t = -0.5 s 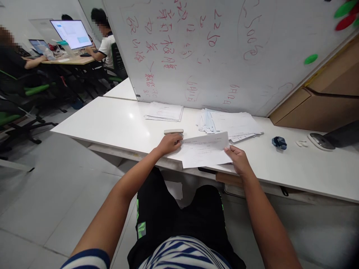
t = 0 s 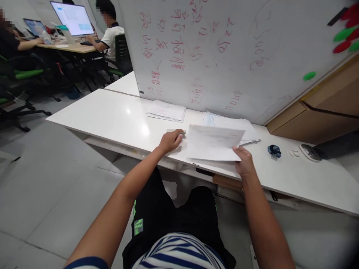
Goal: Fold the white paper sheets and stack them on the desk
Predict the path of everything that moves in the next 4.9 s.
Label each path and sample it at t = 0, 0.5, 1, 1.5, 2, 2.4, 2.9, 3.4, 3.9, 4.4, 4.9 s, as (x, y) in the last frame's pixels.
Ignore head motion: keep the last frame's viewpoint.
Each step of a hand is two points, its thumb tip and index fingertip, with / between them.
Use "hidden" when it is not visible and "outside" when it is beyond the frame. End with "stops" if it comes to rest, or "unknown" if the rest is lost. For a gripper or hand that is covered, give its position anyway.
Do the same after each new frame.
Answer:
white printed paper sheet: (214, 143) (168, 103) (168, 109) stops
white printed paper sheets: hidden hidden hidden (234, 129) (234, 128) (235, 127) (209, 139) (212, 149) (204, 153) (203, 166) (204, 168)
left hand: (181, 136)/(183, 132) (182, 138)/(182, 138) (183, 137)/(183, 137) (182, 137)/(181, 137) (182, 136)/(182, 136) (182, 136)/(181, 137) (202, 146)/(199, 133) (195, 143)/(198, 141) (191, 142)/(190, 141) (216, 189)/(214, 174) (208, 191)/(212, 176)
right hand: (234, 147)/(234, 148) (177, 106)/(181, 108) (200, 120)/(206, 113) (223, 135)/(231, 132) (223, 136)/(230, 133) (227, 135)/(229, 133) (198, 162)/(195, 155) (226, 154)/(224, 146) (222, 166)/(219, 169) (216, 184)/(212, 189) (216, 182)/(214, 192)

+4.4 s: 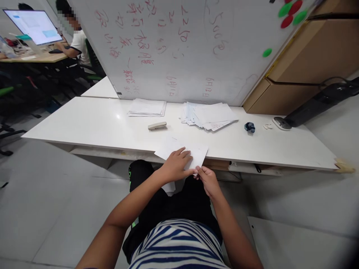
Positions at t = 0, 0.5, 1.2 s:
left hand: (195, 172)/(194, 159) (191, 175)/(194, 161) (191, 163)/(191, 164)

